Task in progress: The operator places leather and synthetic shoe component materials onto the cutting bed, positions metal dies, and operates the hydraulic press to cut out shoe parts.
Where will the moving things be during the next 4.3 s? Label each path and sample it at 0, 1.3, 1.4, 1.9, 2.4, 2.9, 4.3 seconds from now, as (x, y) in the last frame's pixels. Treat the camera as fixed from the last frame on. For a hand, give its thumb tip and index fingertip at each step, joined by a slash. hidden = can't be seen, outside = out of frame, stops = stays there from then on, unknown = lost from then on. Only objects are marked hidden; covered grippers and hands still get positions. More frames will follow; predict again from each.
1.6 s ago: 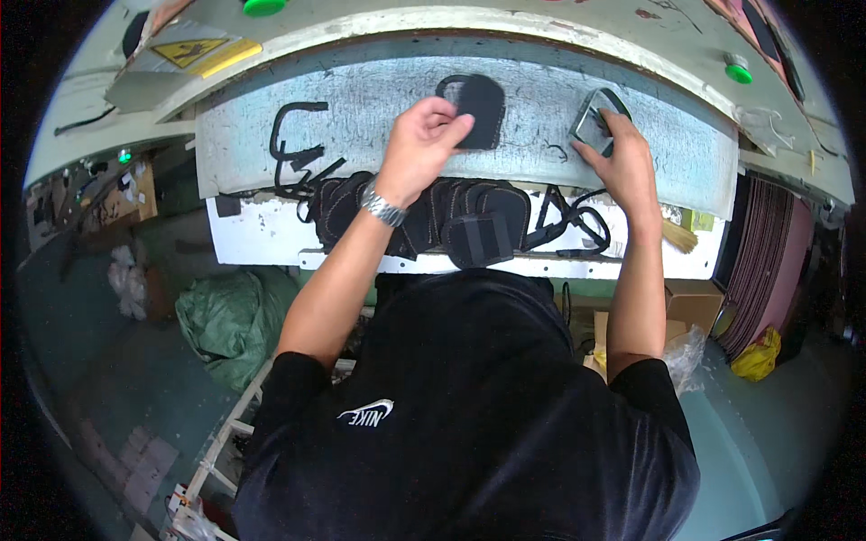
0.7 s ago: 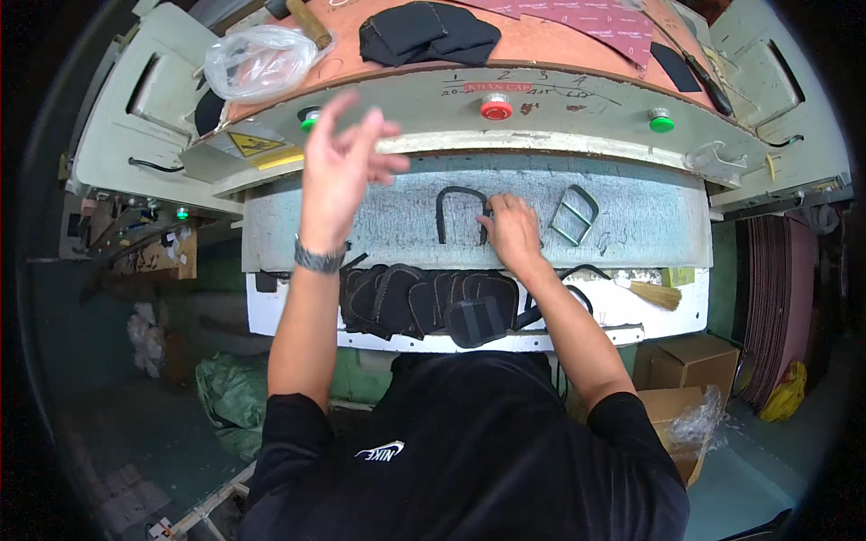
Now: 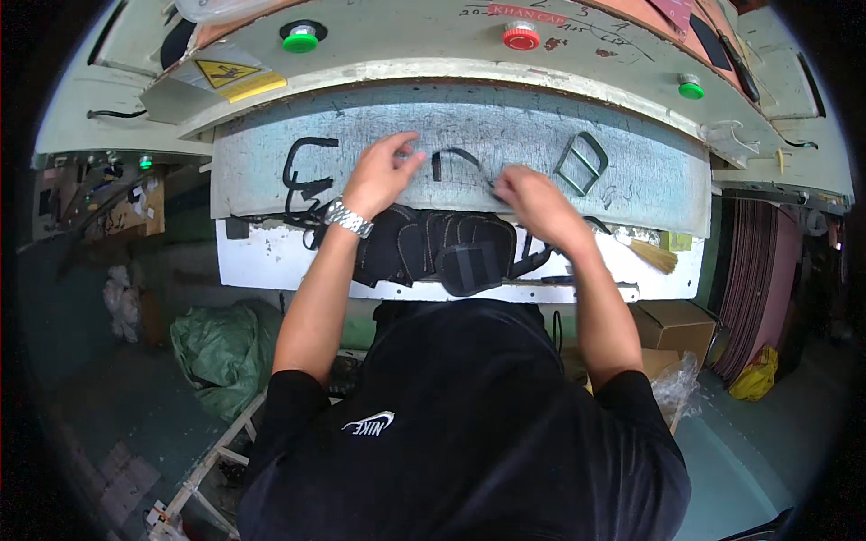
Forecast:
left hand: (421, 159)/(413, 139) outside outside outside outside outside outside
right hand: (507, 191)/(512, 190) outside outside outside outside outside outside

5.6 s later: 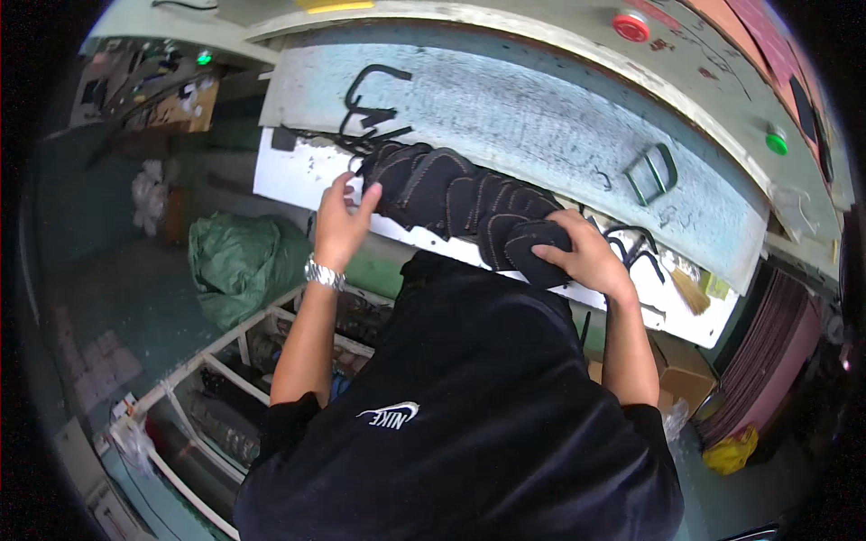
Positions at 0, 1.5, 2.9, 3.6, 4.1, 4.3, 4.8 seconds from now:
large stack of black stitched pieces: (463, 206) (542, 221) (411, 188) (558, 139) (553, 233) (540, 230) (532, 215)
thin black hooked scrap strip: hidden (440, 144) hidden (448, 62) (479, 58) stops
single black rounded piece: hidden hidden hidden (488, 206) (497, 200) (494, 211) (480, 190)
left hand: (383, 189)/(358, 176) (528, 247)/(466, 152) (358, 209)/(404, 170) (415, 116)/(429, 104) (492, 219)/(482, 187) (492, 218)/(491, 188) (498, 200)/(513, 185)
right hand: (537, 251)/(545, 225) (559, 235)/(554, 215) (437, 127)/(456, 21) (632, 151)/(589, 124) (592, 243)/(570, 223) (583, 243)/(563, 222) (586, 237)/(564, 212)

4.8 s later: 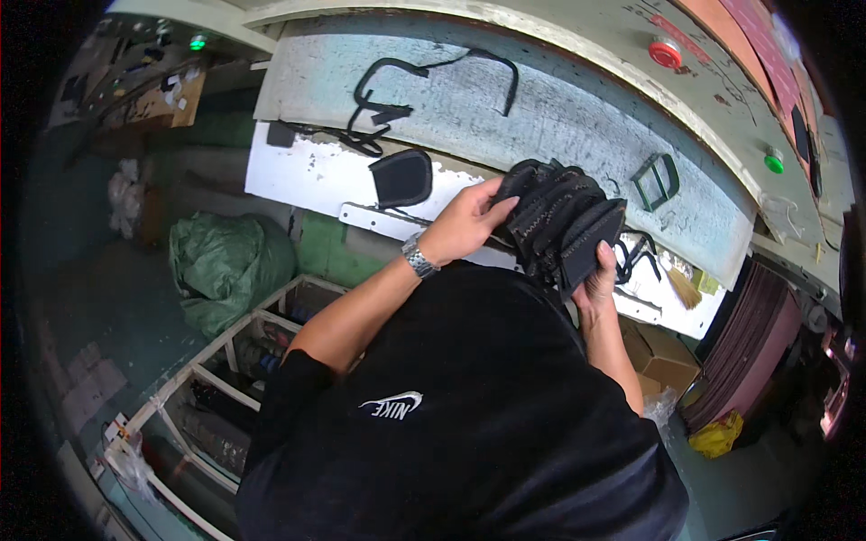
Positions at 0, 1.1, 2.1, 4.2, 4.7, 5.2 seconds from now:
large stack of black stitched pieces: (562, 223) (542, 175) hidden hidden hidden hidden
single black rounded piece: (402, 179) (474, 152) hidden hidden hidden hidden
left hand: (517, 205)/(529, 189) (469, 150)/(477, 131) unknown
right hand: (597, 242)/(570, 215) (597, 198)/(545, 151) unknown

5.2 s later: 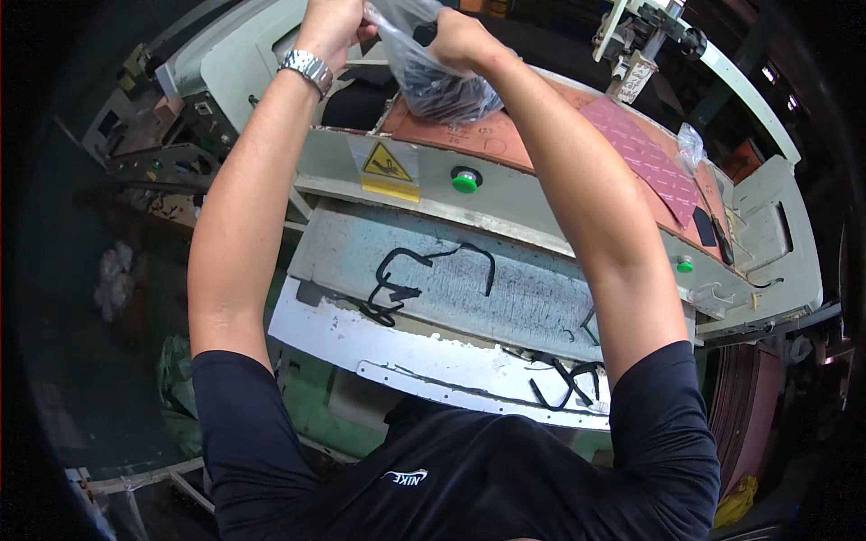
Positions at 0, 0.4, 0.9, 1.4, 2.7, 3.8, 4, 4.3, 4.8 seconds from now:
large stack of black stitched pieces: (445, 93) (459, 83) (485, 83) (308, 387) hidden hidden hidden hidden hidden
clear plastic bag: (438, 73) (457, 74) (472, 74) (282, 391) outside outside outside outside hidden
black sample piece with white note: hidden hidden hidden hidden outside outside (225, 507) (326, 385) (469, 325)
left hand: outside (428, 61)/(417, 19) (483, 28)/outside (251, 313)/(238, 293) outside outside (215, 536)/(203, 527) (296, 424)/(285, 407) (425, 355)/(422, 339)
right hand: (411, 45)/(424, 24) (454, 17)/(464, 6) outside (432, 284)/(382, 268) (416, 411)/(407, 397) (423, 413)/(416, 403) (390, 423)/(379, 413) (361, 397)/(348, 375) (513, 323)/(508, 316)

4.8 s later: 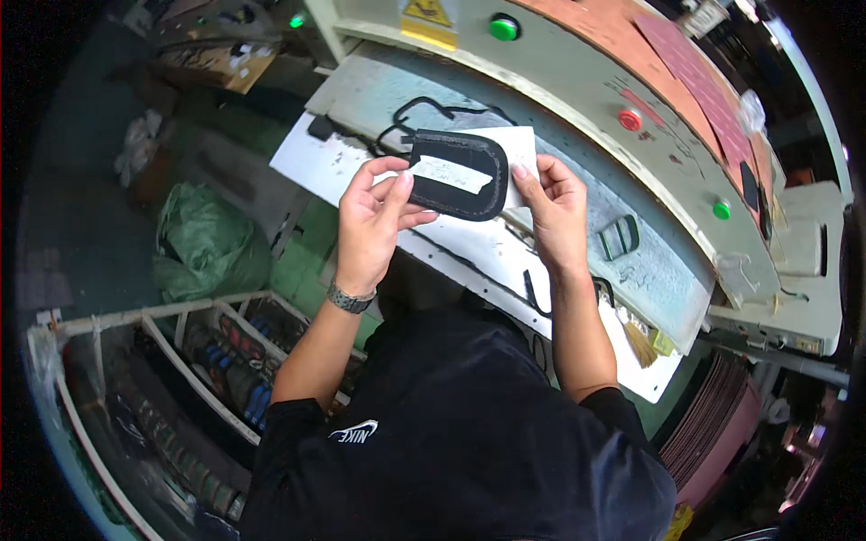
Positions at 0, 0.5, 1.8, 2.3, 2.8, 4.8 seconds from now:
black sample piece with white note: (468, 172) (546, 174) (506, 17) outside stops
thin black hooked scrap strip: (494, 112) (494, 112) (494, 112) (494, 112) (523, 128) hidden
tangle of curved black scrap strips: (413, 118) (413, 118) (413, 118) (413, 118) (410, 139) (417, 190)
bunch of crossed black scrap strips: (537, 295) (537, 295) (537, 295) (537, 295) (537, 295) (598, 347)
left hand: (405, 176)/(408, 164) (491, 145)/(504, 141) outside/(510, 14) outside (423, 121)/(418, 95) (398, 197)/(407, 177)
right hand: (516, 171)/(512, 166) (605, 171)/(597, 165) (524, 12)/(537, 10) (603, 31)/(619, 26) (510, 160)/(536, 146) (590, 352)/(599, 344)

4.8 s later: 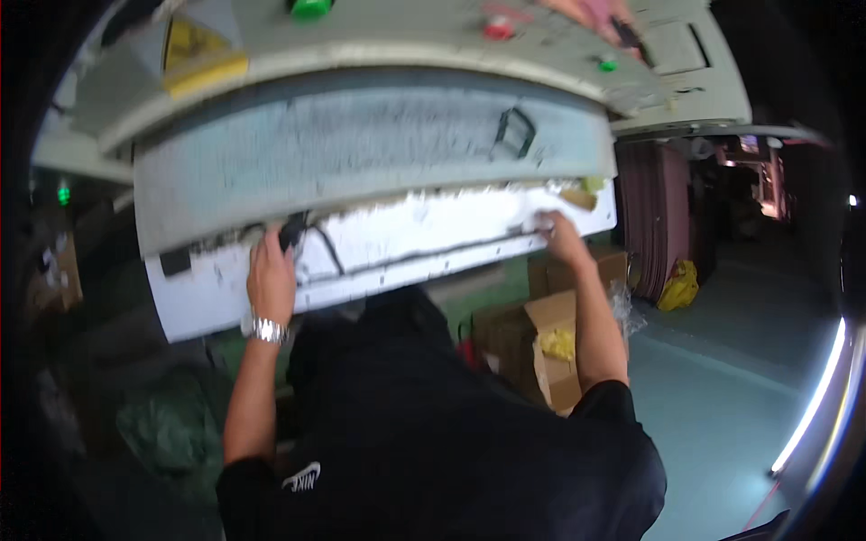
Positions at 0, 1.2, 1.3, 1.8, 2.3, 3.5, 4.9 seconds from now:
green metal cutting die: (514, 133) (514, 133) (514, 133) (514, 133) (514, 133) (514, 133) (388, 152)
tangle of curved black scrap strips: (296, 234) (277, 242) (254, 283) (169, 490) hidden hidden hidden
left hand: (286, 255)/(277, 232) (308, 238)/(302, 226) (263, 268)/(251, 250) (170, 491)/(166, 500) (186, 483)/(180, 482) (326, 437)/(317, 430) (298, 400)/(289, 392)

